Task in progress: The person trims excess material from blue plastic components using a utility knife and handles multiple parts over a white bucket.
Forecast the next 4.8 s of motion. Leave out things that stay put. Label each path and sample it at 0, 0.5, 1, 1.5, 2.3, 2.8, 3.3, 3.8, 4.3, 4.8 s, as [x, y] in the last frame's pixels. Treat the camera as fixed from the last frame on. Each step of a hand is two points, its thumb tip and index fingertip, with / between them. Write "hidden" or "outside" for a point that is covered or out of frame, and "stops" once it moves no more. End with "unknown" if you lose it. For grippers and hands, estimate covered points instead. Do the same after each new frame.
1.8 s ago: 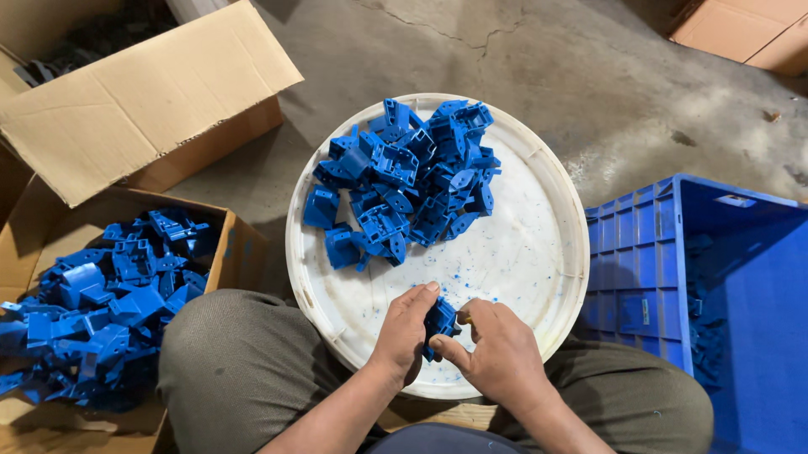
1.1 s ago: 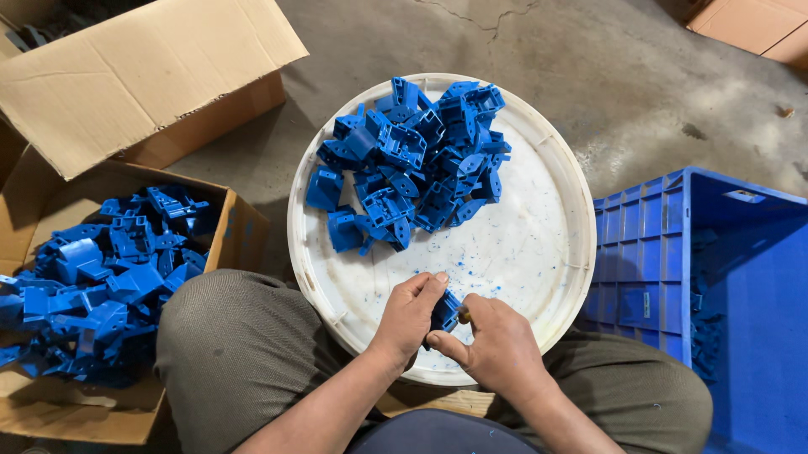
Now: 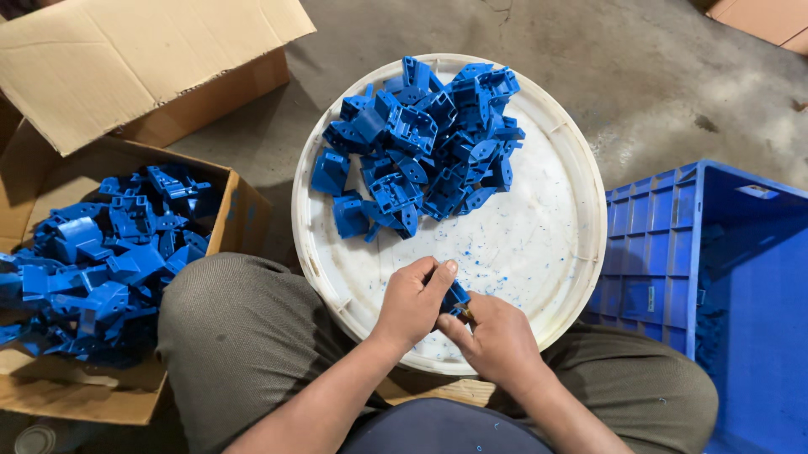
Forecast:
blue plastic component: [452, 300] [440, 271] [445, 272] [444, 270] [432, 291] [434, 292] [434, 292] [432, 281] [439, 293] [438, 293]
yellow utility knife: [470, 315] [478, 303] [476, 302] [490, 314] [479, 305] [483, 307] [493, 305] [488, 291] [477, 301] [468, 302]
left hand: [453, 263]/[447, 288] [445, 265]/[443, 272] [448, 282]/[443, 281] [453, 275]/[447, 279] [438, 249]/[432, 274] [442, 252]/[433, 276] [440, 252]/[433, 278] [455, 265]/[440, 269] [449, 260]/[442, 279] [452, 261]/[441, 281]
right hand: [438, 320]/[463, 317] [444, 305]/[467, 307] [441, 300]/[473, 311] [439, 304]/[463, 315] [451, 304]/[448, 298] [450, 306]/[450, 299] [446, 309]/[449, 287] [478, 292]/[470, 277] [427, 330]/[460, 292] [425, 336]/[461, 302]

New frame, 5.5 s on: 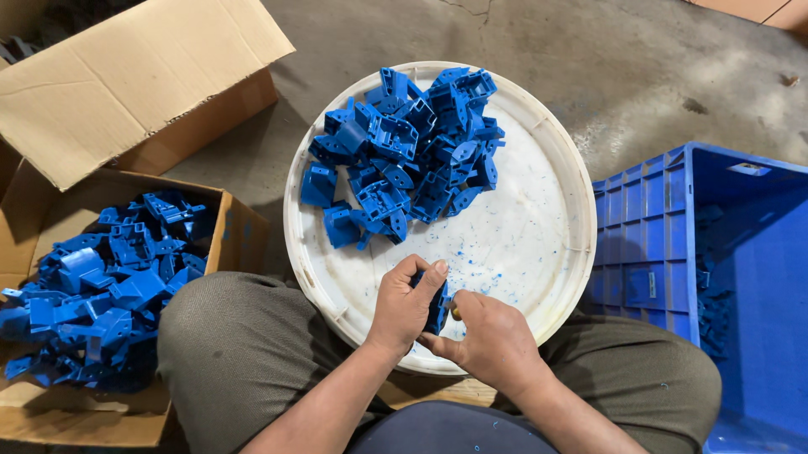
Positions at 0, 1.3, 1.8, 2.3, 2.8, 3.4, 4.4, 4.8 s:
blue plastic component: [436, 305] [437, 299] [437, 301] [433, 301] [437, 288] [437, 286] [438, 294] [439, 302]
yellow utility knife: [462, 313] [479, 323] [480, 323] [487, 327] [466, 309] [467, 310] [490, 294] [480, 291]
left hand: [443, 265]/[438, 287] [442, 259]/[438, 281] [441, 261]/[437, 283] [433, 260]/[431, 284] [413, 254]/[422, 270] [412, 255]/[423, 274] [425, 258]/[432, 274] [441, 263]/[441, 280]
right hand: [423, 340]/[457, 314] [423, 333]/[458, 321] [422, 336]/[458, 321] [423, 334]/[460, 330] [432, 309]/[463, 320] [435, 305]/[463, 321] [479, 285]/[476, 289] [459, 281]/[465, 286]

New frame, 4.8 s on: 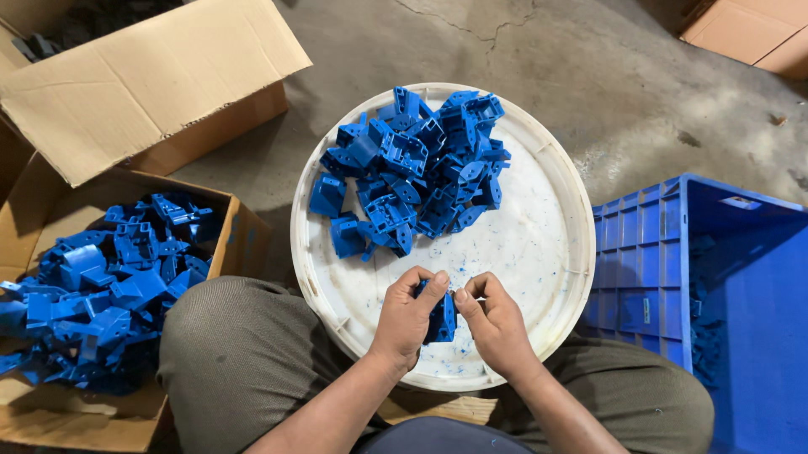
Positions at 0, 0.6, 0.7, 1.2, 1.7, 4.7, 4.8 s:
yellow utility knife: [480, 306] [474, 333] [477, 321] [484, 326] [458, 334] hidden hidden
left hand: [444, 276]/[442, 293] [433, 265]/[432, 284] [430, 264]/[430, 284] [432, 265]/[430, 287] [436, 268]/[432, 286] [512, 114]/[509, 119] [496, 129]/[495, 133]
right hand: [460, 295]/[465, 301] [453, 332]/[460, 331] [458, 326]/[462, 319] [429, 337]/[454, 314] [425, 341]/[454, 346] unknown

